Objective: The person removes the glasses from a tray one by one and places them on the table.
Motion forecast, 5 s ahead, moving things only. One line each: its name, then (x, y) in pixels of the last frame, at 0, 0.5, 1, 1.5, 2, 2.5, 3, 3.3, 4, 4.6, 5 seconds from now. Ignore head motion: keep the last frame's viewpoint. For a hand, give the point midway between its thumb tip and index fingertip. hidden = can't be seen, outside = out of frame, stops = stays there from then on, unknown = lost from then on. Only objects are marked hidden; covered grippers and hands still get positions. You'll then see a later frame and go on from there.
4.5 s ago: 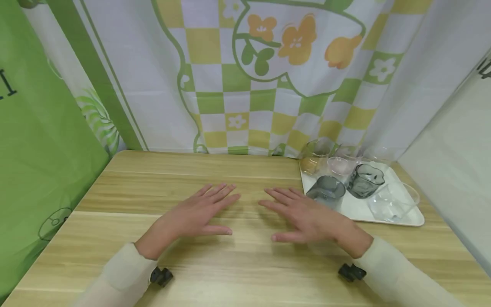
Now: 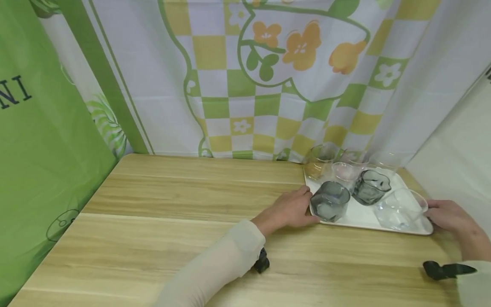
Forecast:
white rectangular tray: (366, 202) (358, 204) (342, 202) (323, 202) (306, 200) (292, 199) (286, 198) stops
smoky gray faceted glass: (330, 201) (321, 204) (305, 204) (285, 203) (267, 202) (251, 201) (245, 201) stops
amber faceted glass: (318, 164) (311, 166) (296, 166) (280, 164) (264, 164) (250, 163) (245, 163) stops
clear iridescent glass: (343, 176) (335, 177) (319, 178) (301, 178) (282, 177) (266, 179) (262, 179) stops
clear faceted glass: (400, 210) (393, 212) (374, 210) (354, 210) (335, 208) (319, 207) (313, 207) stops
left hand: (317, 209) (309, 210) (294, 213) (275, 211) (259, 207) (244, 206) (239, 206) (239, 206) (252, 196) stops

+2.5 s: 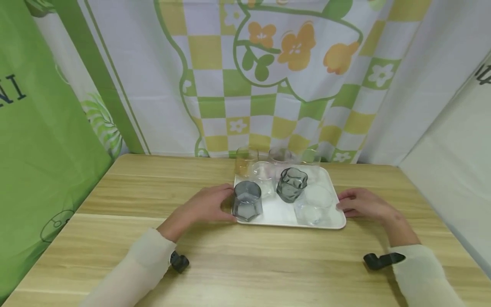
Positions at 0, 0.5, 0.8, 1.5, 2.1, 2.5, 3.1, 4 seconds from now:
smoky gray faceted glass: (247, 200) (242, 201) (242, 202) (242, 200) (242, 201) (242, 201) (240, 199) (187, 172)
left hand: (241, 206) (235, 205) (236, 205) (248, 195) (250, 195) (251, 195) (249, 194) (195, 165)

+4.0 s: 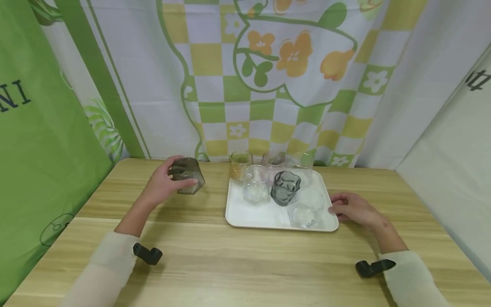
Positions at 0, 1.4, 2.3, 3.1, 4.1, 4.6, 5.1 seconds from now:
smoky gray faceted glass: (187, 175) (153, 164) stops
left hand: (196, 168) (158, 154) (158, 156) (171, 152) (235, 164) (243, 160) (243, 161)

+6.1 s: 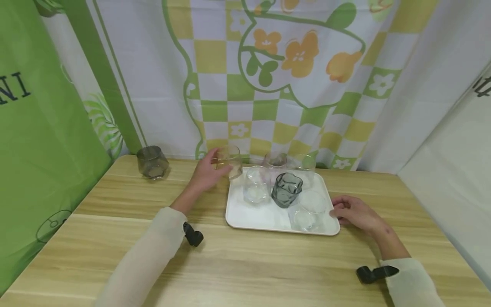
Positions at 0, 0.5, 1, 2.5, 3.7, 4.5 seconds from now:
amber faceted glass: (229, 162) (204, 165) (190, 164) (182, 167) stops
left hand: (231, 156) (207, 160) (191, 159) (184, 162) (185, 158) (242, 166)

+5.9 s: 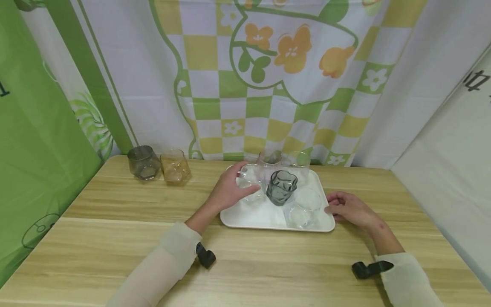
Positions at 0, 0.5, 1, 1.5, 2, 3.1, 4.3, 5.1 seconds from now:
clear iridescent glass: (250, 182) (250, 182) (245, 179) (228, 174) (213, 169) (204, 168) stops
left hand: (257, 174) (257, 174) (251, 170) (232, 165) (219, 161) (209, 158) (207, 157) (221, 158)

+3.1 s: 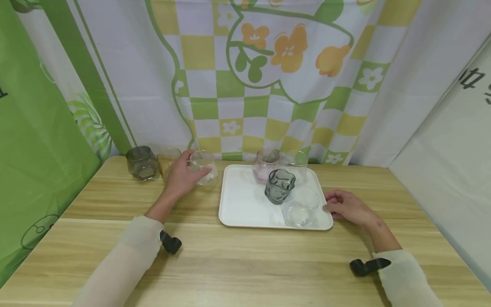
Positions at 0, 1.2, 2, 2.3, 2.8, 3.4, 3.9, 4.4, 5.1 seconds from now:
left hand: (207, 158) (205, 157) (219, 158) (240, 165) (274, 186) (301, 195) (305, 196) stops

